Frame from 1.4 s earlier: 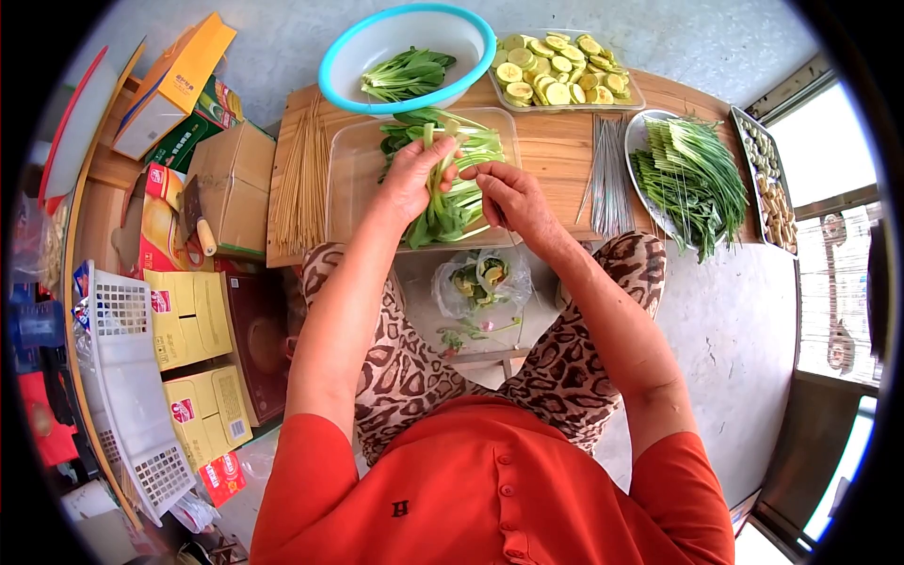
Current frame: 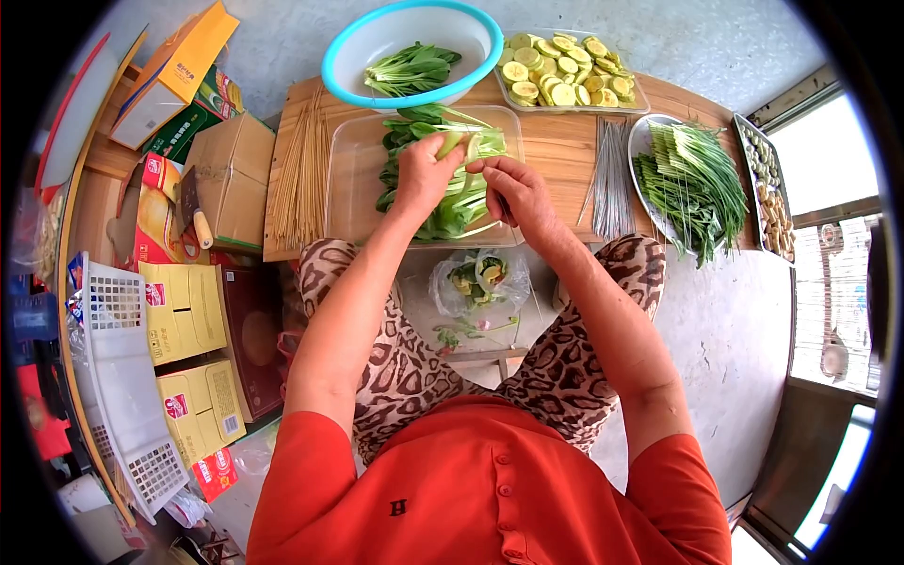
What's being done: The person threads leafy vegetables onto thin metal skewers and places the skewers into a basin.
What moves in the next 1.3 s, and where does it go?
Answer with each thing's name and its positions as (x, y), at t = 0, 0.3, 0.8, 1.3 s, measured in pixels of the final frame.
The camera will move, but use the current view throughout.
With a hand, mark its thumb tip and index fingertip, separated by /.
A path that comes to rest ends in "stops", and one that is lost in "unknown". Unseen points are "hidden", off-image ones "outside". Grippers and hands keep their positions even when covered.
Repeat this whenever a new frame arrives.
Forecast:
thin metal skewer: (517, 240) (527, 244) (537, 241) (554, 245)
small bunch of bok choy leaves: (442, 145) (429, 165) (406, 183) (413, 233)
single bok choy leaf: hidden (467, 168) (476, 176) (503, 174)
left hand: (461, 145)/(463, 139) (442, 135)/(451, 118) (397, 123)/(405, 114) (435, 189)/(448, 191)
right hand: (488, 170)/(468, 172) (497, 164)/(478, 167) (514, 154)/(492, 154) (537, 154)/(513, 151)

